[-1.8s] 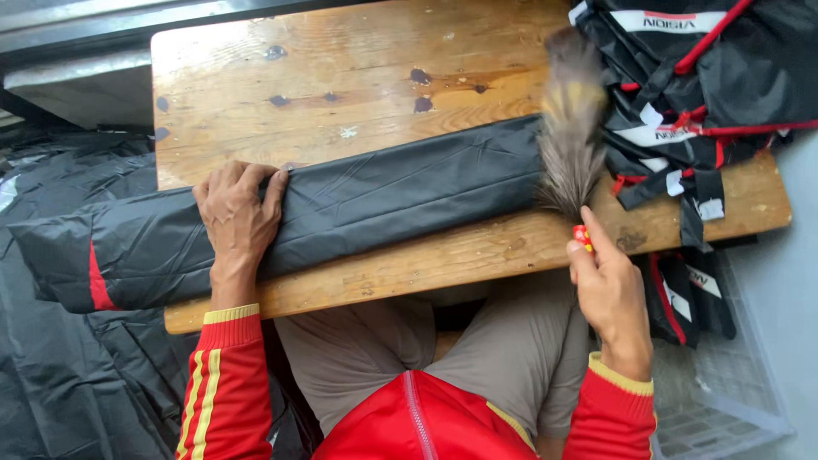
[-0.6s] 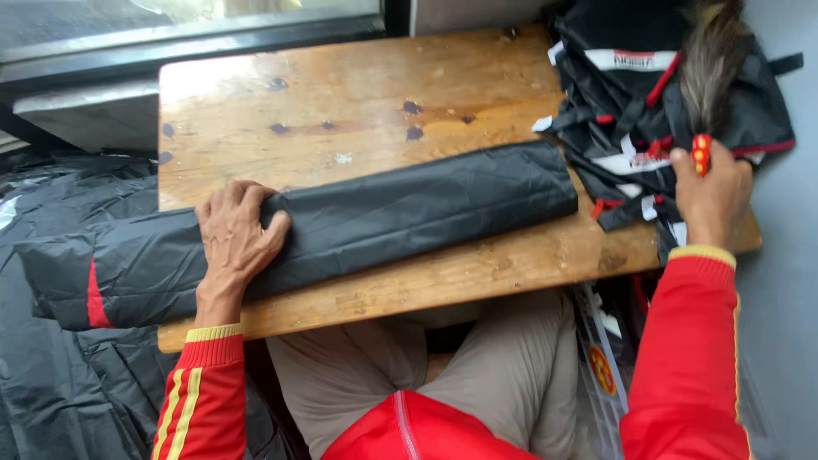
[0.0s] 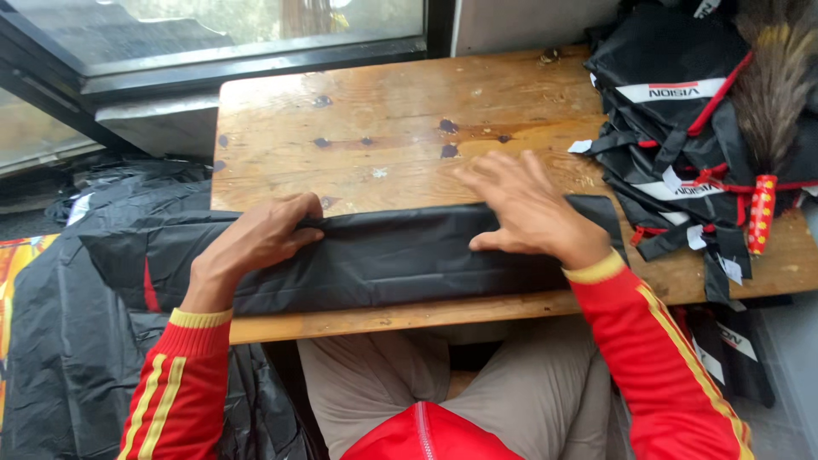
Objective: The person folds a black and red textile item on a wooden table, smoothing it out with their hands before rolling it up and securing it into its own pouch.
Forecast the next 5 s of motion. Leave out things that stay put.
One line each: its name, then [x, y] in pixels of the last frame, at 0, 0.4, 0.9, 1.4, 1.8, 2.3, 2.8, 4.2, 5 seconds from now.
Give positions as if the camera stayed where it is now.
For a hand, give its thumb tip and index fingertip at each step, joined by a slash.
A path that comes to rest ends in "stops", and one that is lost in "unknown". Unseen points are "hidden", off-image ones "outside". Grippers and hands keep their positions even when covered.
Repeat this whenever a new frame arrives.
black textile with red stripe: [364, 259] [322, 199] [355, 226] [368, 230] [378, 230] [377, 235] [388, 233] [390, 236] [376, 233]
left hand: [317, 235]/[316, 218] [288, 220]/[290, 231] [323, 258]/[337, 253] [328, 266]/[343, 260] [340, 263]/[355, 259] [379, 233]/[371, 196] [380, 241]/[371, 200] [334, 223]/[316, 190] [250, 207]/[203, 198]
right hand: [470, 247]/[458, 178] [478, 187]/[465, 182] [477, 263]/[491, 235] [485, 215]/[515, 183] [442, 219]/[468, 182] [441, 221]/[466, 184] [337, 208]/[378, 177] [409, 230]/[430, 193] [405, 229]/[426, 192]

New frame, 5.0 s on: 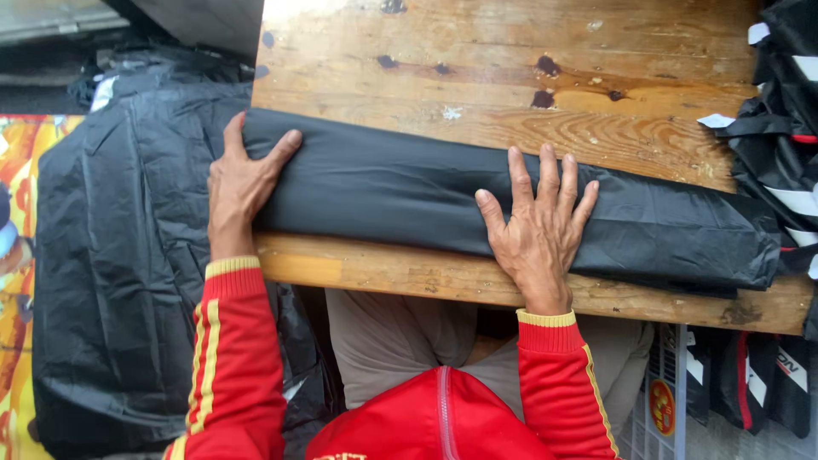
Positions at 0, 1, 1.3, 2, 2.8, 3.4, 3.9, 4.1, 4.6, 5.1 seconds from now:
black textile with red stripe: [441, 194] [452, 203] [452, 199] [451, 203] [459, 206] [467, 210] [463, 209] [464, 208] [465, 206] [481, 229]
left hand: [297, 136]/[242, 115] [425, 179]/[411, 131] [430, 179]/[411, 131] [432, 183]/[412, 132] [400, 171]/[366, 115] [377, 136]/[332, 100] [409, 153]/[388, 110] [344, 144]/[331, 100] [344, 150]/[331, 104] [506, 328]/[502, 231]
right hand: [481, 198]/[515, 155] [408, 176]/[480, 138] [550, 200]/[637, 180] [511, 189]/[577, 147] [597, 216]/[668, 191] [591, 213]/[664, 187] [591, 214]/[663, 187] [591, 212]/[662, 185] [592, 212]/[661, 188] [672, 282]/[764, 287]

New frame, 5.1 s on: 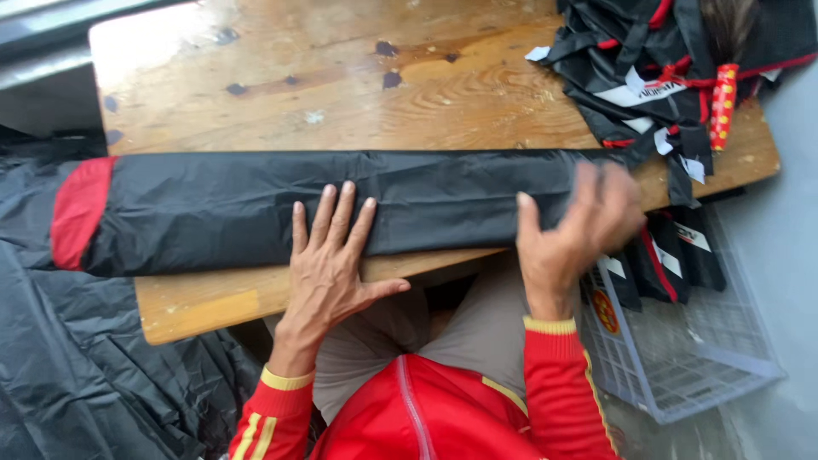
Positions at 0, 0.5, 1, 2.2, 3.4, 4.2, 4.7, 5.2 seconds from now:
black textile with red stripe: [351, 204] [347, 216] [356, 227] [336, 164] [298, 169] [287, 176] [295, 177] [298, 176]
left hand: [411, 286]/[373, 200] [387, 289]/[376, 214] [384, 287]/[380, 229] [404, 252]/[429, 238] [335, 283]/[318, 288] [268, 184]/[228, 142] [278, 161]/[237, 133] [260, 159]/[237, 124]
right hand: [524, 192]/[585, 169] [536, 221]/[550, 223] [548, 231]/[547, 238] [224, 192]/[199, 167] [257, 260]/[207, 220] [316, 142]/[329, 90] [320, 147]/[335, 94] [320, 147]/[335, 94]

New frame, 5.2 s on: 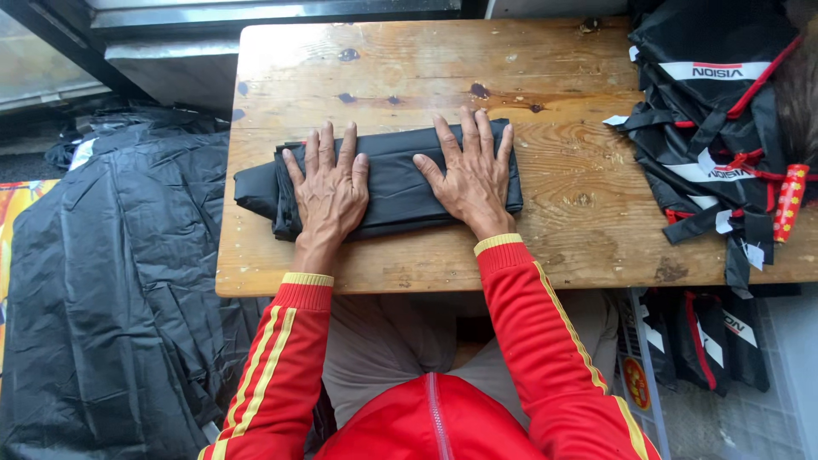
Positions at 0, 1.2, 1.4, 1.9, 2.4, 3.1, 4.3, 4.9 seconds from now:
black textile with red stripe: [390, 180] [400, 180] [400, 179] [390, 176] [388, 178] [390, 181] [402, 183] [402, 195]
left hand: [365, 158]/[353, 126] [372, 157]/[359, 126] [371, 161]/[339, 130] [366, 162]/[328, 127] [354, 159]/[327, 127] [339, 156]/[333, 126] [343, 161]/[334, 133] [362, 196]/[345, 142]
right hand: [417, 159]/[439, 119] [476, 153]/[513, 122] [475, 154]/[511, 123] [412, 145]/[441, 102] [414, 147]/[451, 111] [373, 162]/[416, 123] [334, 186]/[372, 141] [502, 181]/[542, 133]

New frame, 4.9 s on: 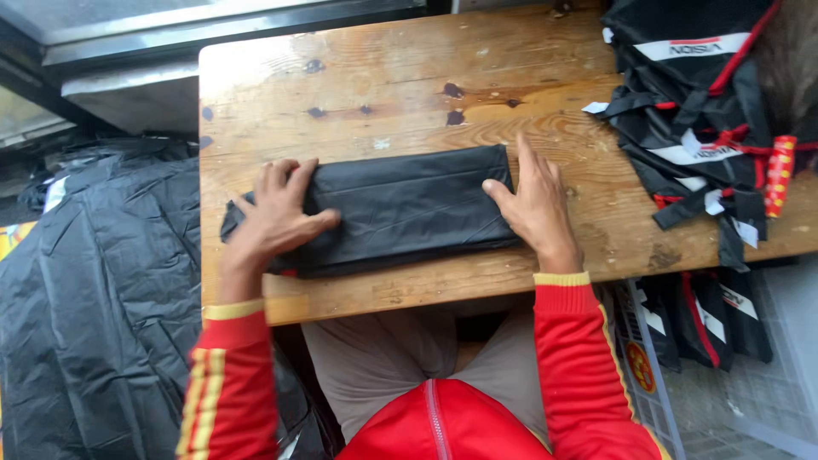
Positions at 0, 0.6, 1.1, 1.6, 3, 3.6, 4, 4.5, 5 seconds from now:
black textile with red stripe: [381, 211] [371, 245] [376, 196] [368, 191] [360, 200] [360, 212] [364, 223] [367, 234] [366, 232]
left hand: [340, 216]/[316, 162] [292, 257]/[294, 213] [290, 253]/[295, 201] [316, 249]/[319, 191] [340, 143]/[310, 153] [330, 164]/[308, 179] [339, 184]/[315, 199] [346, 207]/[319, 187] [288, 232]/[268, 211]
right hand: [483, 185]/[518, 131] [472, 212]/[470, 160] [500, 209]/[493, 184] [495, 234]/[479, 194] [393, 245]/[377, 222] [379, 261]/[373, 238] [372, 276]/[372, 242] [372, 212]/[373, 173] [429, 175]/[440, 138]

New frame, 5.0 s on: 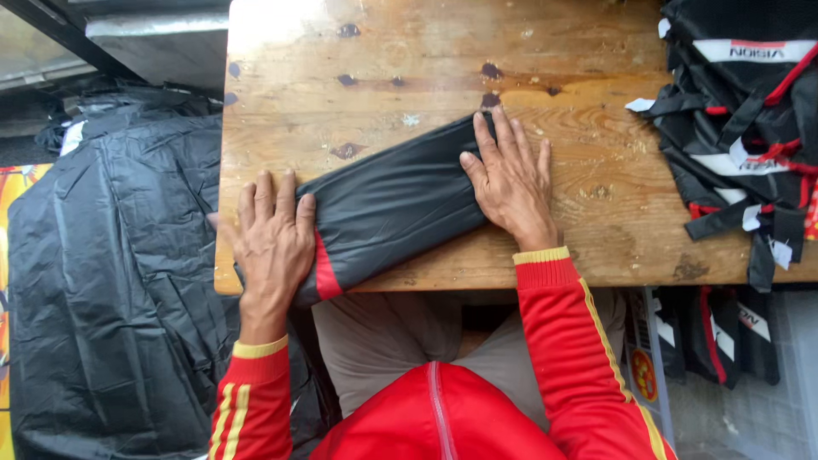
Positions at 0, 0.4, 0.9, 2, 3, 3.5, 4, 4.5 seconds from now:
black textile with red stripe: [390, 208] [395, 196] [390, 201] [382, 190] [398, 186] [396, 184] [401, 193] [433, 170]
left hand: [310, 199]/[292, 175] [316, 197]/[293, 171] [320, 188]/[293, 161] [333, 169]/[310, 139] [341, 167]/[326, 134] [351, 170]/[323, 137] [357, 173]/[331, 138] [388, 213]/[340, 108]
right hand: [462, 156]/[476, 118] [320, 237]/[327, 179] [461, 159]/[483, 116] [464, 164]/[494, 127] [458, 162]/[495, 121] [493, 157]/[533, 124] [503, 177]/[534, 162] [524, 174]/[564, 122]

